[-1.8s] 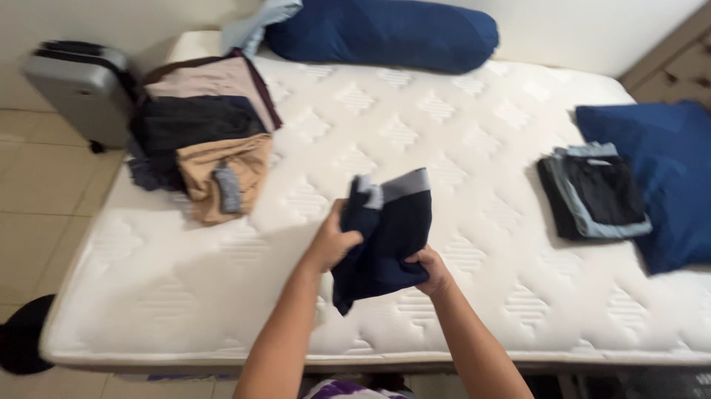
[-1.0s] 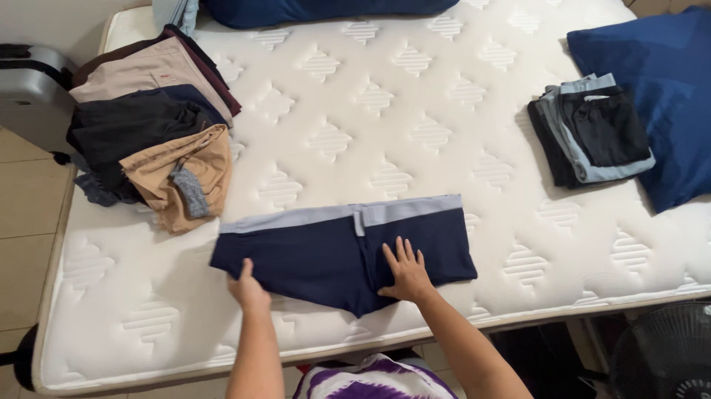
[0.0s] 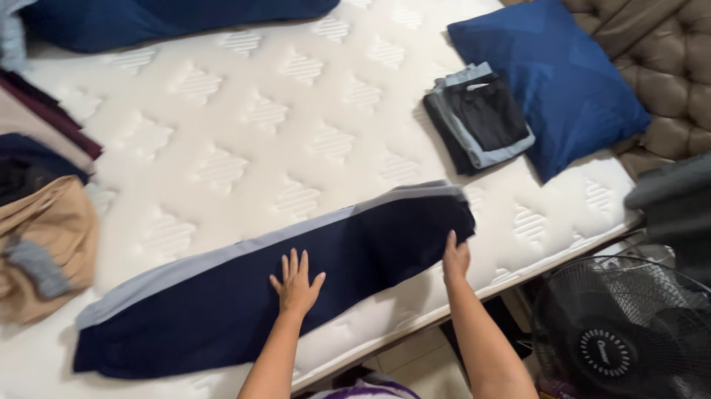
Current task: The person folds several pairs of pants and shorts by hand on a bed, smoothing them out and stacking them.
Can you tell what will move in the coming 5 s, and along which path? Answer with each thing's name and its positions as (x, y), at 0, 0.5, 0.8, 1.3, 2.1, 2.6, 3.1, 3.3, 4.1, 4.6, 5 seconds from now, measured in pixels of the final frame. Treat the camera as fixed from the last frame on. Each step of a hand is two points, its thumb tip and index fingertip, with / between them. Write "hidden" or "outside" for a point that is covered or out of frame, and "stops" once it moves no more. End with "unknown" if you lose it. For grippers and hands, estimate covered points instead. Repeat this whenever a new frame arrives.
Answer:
navy track pants with grey stripe: (272, 286) (283, 280) (294, 279) (292, 290) (307, 277) (249, 300) (245, 298) (246, 298) (243, 297) (244, 296) (241, 302)
left hand: (323, 274)/(303, 252) (337, 280)/(308, 255) (342, 280)/(311, 255) (327, 276)/(310, 256) (361, 276)/(350, 255) (269, 268)/(287, 260) (283, 284)/(285, 273) (283, 286)/(280, 272) (282, 293)/(278, 271) (291, 267)/(282, 251) (273, 265)/(265, 267)
right hand: (452, 230)/(455, 230) (459, 232)/(480, 233) (476, 232)/(487, 233) (372, 276)/(367, 252) (470, 226)/(472, 227) (318, 318)/(324, 287) (315, 306)/(319, 298) (318, 323)/(311, 302) (308, 307)/(306, 303) (304, 319)/(304, 310) (357, 278)/(375, 253)

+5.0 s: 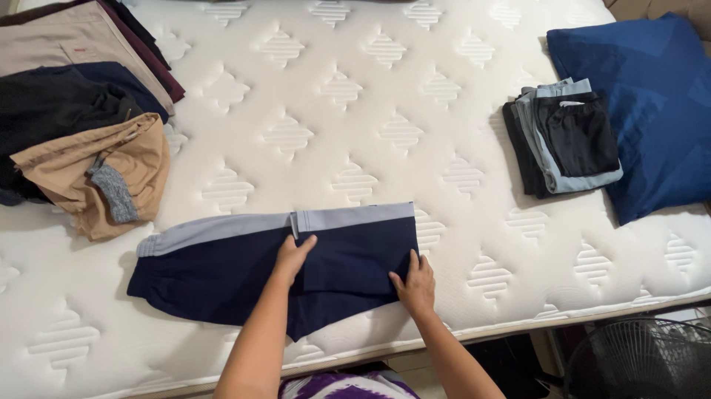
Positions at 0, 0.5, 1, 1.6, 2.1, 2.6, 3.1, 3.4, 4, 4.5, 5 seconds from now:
navy track pants with grey stripe: (278, 266) (285, 259) (233, 270) (211, 273) (217, 270) (274, 249) (294, 245) (296, 249) (338, 275) (400, 294) (518, 247)
left hand: (314, 238)/(305, 238) (318, 263)/(299, 249) (266, 232)/(261, 214) (182, 259)/(138, 241) (166, 262)/(137, 261) (250, 216)/(226, 182) (255, 265)/(245, 268) (255, 267)/(241, 265) (302, 270)/(286, 274) (380, 293)/(372, 280) (510, 240)/(503, 213)
right hand: (392, 271)/(416, 251) (410, 266)/(421, 260) (255, 282)/(252, 245) (212, 297)/(217, 250) (225, 243)/(238, 202) (310, 252)/(324, 251) (338, 250)/(350, 265) (337, 257)/(350, 267) (380, 276)/(394, 288) (446, 288)/(445, 283) (571, 246)/(563, 240)

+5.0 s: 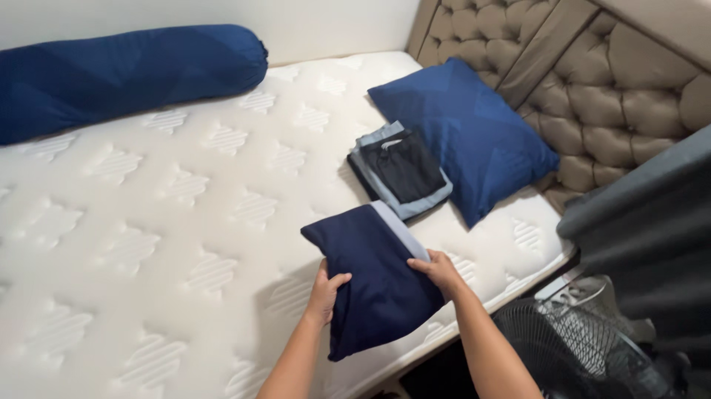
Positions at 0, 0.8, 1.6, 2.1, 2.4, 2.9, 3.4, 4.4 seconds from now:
navy track pants with grey stripe: (375, 277) (401, 187) (376, 156) (319, 249) (318, 256) stops
folded black and light blue shorts stack: (404, 170) (404, 170) (404, 170) (404, 170) (404, 170) (413, 179) (397, 209) (328, 248)
left hand: (349, 276)/(342, 253) (392, 191)/(374, 187) (364, 159)/(358, 142) (303, 261)/(279, 254) (340, 229)/(328, 219) (384, 196)/(400, 208) (387, 206)/(383, 210) (314, 286)/(293, 279)
right hand: (410, 261)/(409, 257) (431, 185)/(438, 178) (417, 158)/(418, 144) (388, 225)/(390, 209) (409, 224)/(404, 197) (423, 204)/(411, 185) (426, 195)/(432, 209) (358, 241)/(369, 243)

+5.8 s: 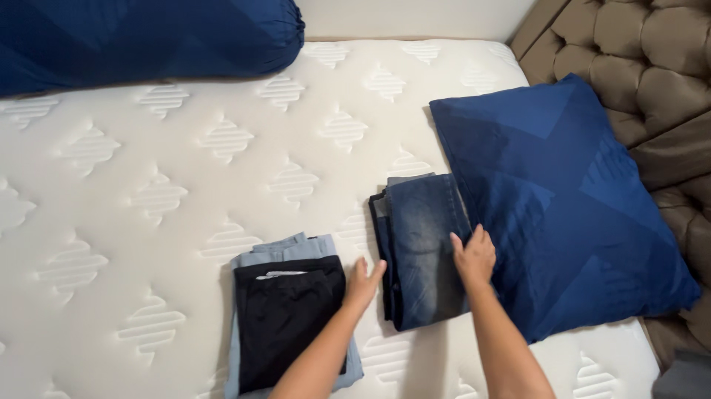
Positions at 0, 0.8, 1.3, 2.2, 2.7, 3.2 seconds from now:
folded black and light blue shorts stack: (291, 316) (291, 316) (291, 316) (291, 316) (271, 246) (205, 338)
folded blue jeans stack: (424, 250) (421, 280) (281, 335) (294, 326) (279, 343) outside
left hand: (386, 262)/(364, 254) (391, 289)/(386, 259) (254, 347)/(245, 304) (271, 338)/(245, 324) (254, 345)/(254, 344) (237, 392)/(249, 377)
right hand: (452, 234)/(481, 225) (452, 286)/(451, 272) (334, 324)/(341, 305) (341, 308)/(355, 305) (324, 330)/(337, 331) (320, 380)/(323, 382)

